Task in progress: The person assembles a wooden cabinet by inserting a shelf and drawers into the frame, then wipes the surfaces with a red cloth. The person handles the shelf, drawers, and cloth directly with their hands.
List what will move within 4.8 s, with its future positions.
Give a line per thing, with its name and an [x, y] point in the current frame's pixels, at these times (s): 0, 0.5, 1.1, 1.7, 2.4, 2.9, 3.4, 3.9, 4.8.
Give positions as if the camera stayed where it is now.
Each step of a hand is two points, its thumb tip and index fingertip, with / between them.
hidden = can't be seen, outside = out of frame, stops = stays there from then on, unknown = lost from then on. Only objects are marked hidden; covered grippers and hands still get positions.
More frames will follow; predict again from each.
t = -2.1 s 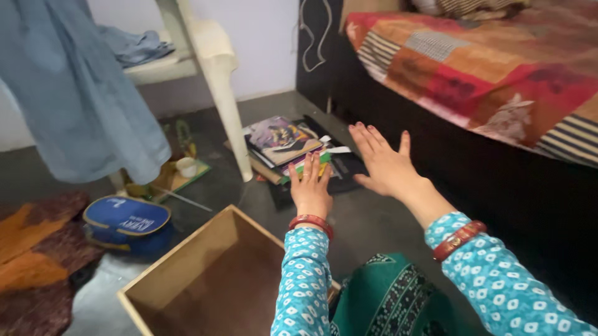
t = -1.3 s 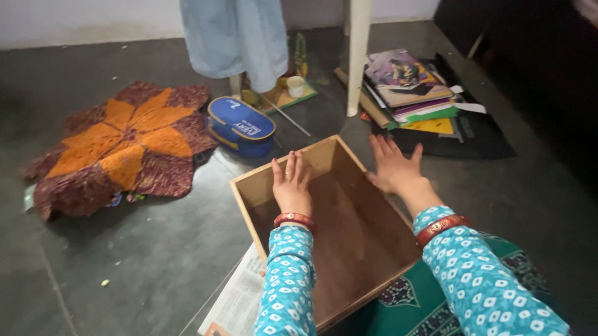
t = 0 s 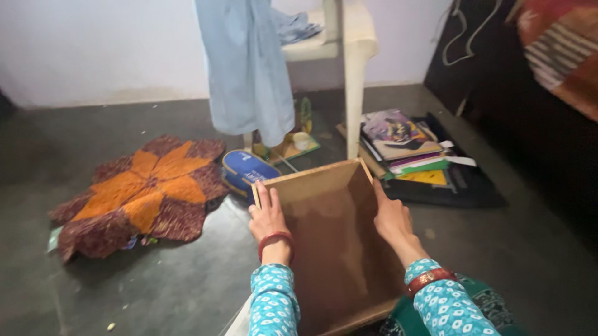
wooden drawer with metal handle: [332, 247] [416, 199] [483, 168] [467, 161] [514, 167] [571, 188] outside outside outside
left hand: [267, 217]/[269, 187] [341, 156]/[335, 110] [463, 124]/[493, 77] [492, 147]/[486, 118] [467, 104]/[502, 79] [548, 116]/[566, 105] outside outside outside
right hand: [384, 216]/[377, 178] [470, 173]/[484, 137] [581, 102]/[574, 119] [487, 102]/[493, 98] [545, 100]/[538, 91] outside outside outside outside

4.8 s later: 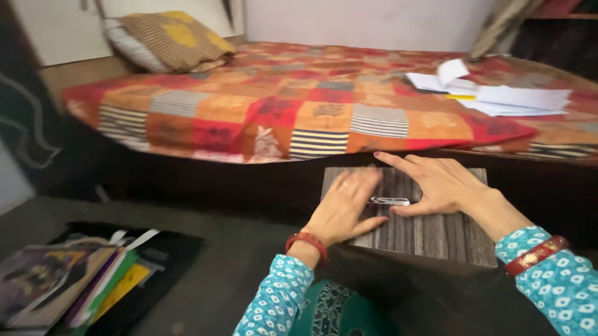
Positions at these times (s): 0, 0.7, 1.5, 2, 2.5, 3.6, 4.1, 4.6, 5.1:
wooden drawer with metal handle: [406, 219] [581, 248] outside outside outside outside outside outside outside
left hand: [383, 224]/[378, 178] [561, 259]/[553, 185] outside outside outside outside outside outside outside
right hand: [396, 213]/[376, 151] [575, 245]/[571, 174] outside outside outside outside outside outside outside

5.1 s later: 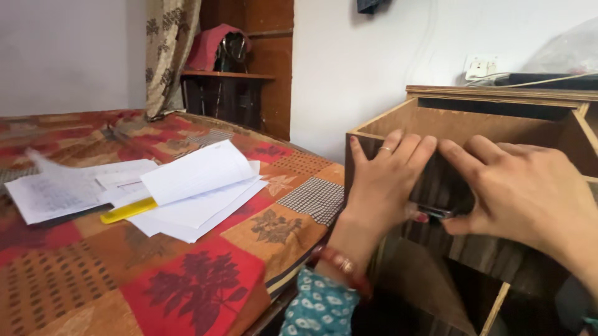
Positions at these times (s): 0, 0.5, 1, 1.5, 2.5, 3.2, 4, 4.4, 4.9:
wooden drawer with metal handle: [472, 173] [456, 194] [456, 187] [450, 172] [453, 174] [467, 171] [478, 172] [476, 170] [470, 169]
left hand: [421, 217]/[428, 139] [394, 221]/[413, 149] [400, 197]/[433, 141] [406, 181]/[431, 128] [408, 188]/[412, 121] [407, 177]/[408, 171] [447, 200]/[453, 164] [450, 196]/[452, 162] [440, 192]/[438, 159]
right hand: [449, 229]/[451, 140] [427, 244]/[427, 157] [448, 234]/[445, 145] [437, 204]/[439, 122] [424, 193]/[447, 119] [447, 183]/[451, 135] [452, 183]/[488, 134] [457, 180]/[481, 137] [449, 178]/[466, 136]

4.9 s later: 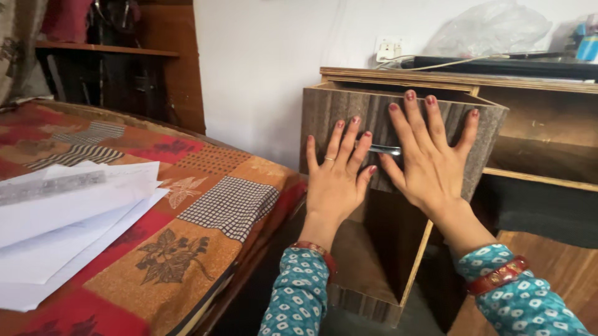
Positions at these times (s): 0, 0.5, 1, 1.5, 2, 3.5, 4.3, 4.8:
wooden drawer with metal handle: [400, 142] [391, 137] [386, 127] [389, 124] [388, 128] [392, 124] [389, 124] [394, 132]
left hand: [373, 167]/[368, 133] [366, 163]/[359, 132] [355, 152]/[359, 121] [357, 142]/[361, 118] [358, 145]/[361, 120] [366, 139]/[370, 117] [364, 156]/[368, 120] [351, 177]/[361, 139]
right hand: [381, 153]/[395, 106] [372, 157]/[375, 133] [368, 168]/[373, 121] [378, 168]/[378, 122] [378, 168]/[377, 125] [382, 161]/[385, 122] [383, 163]/[382, 123] [394, 183]/[399, 140]

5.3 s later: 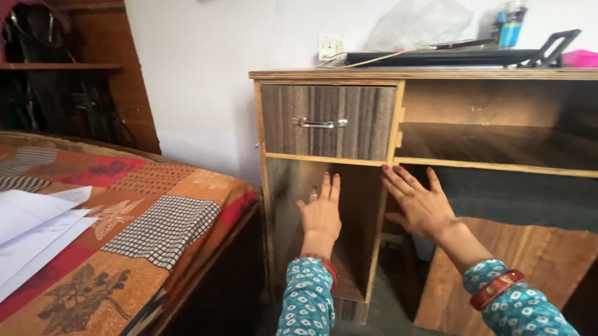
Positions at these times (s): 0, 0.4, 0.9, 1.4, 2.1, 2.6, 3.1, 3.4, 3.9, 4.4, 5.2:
red cloth: hidden outside outside outside outside [393, 309] [383, 294] [377, 278] [398, 235] [407, 178] [335, 188]
left hand: [332, 217]/[336, 175] [383, 222]/[380, 191] [394, 279]/[380, 246] outside outside [375, 307]/[374, 298] [369, 281]/[367, 271] [372, 268]/[362, 258] [401, 226]/[386, 216] [409, 186]/[412, 176] [336, 181]/[331, 174]
right hand: [388, 217]/[385, 177] [420, 236]/[417, 194] [399, 277]/[393, 241] outside/[394, 335] outside [388, 318]/[383, 303] [381, 283]/[378, 269] [380, 261]/[375, 247] [402, 225]/[394, 216] [419, 197]/[414, 182] [382, 212]/[377, 206]

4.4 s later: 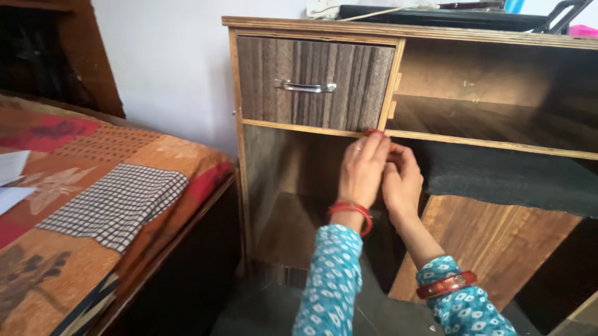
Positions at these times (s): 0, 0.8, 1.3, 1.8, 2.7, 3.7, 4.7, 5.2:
red cloth: [373, 137] [300, 148] [317, 135] [291, 138] [282, 130] [348, 140] [373, 154] [381, 169]
left hand: [381, 151]/[385, 140] [308, 144]/[303, 136] [322, 132]/[319, 132] [299, 136]/[290, 134] [294, 125]/[275, 129] [349, 149]/[343, 132] [372, 173]/[375, 157] [374, 190]/[376, 172]
right hand: [390, 163]/[387, 147] [354, 177]/[350, 171] [348, 182]/[343, 177] [334, 179]/[329, 174] [325, 187]/[319, 180] [339, 220]/[347, 215] [355, 219]/[353, 211] [378, 231]/[375, 221]

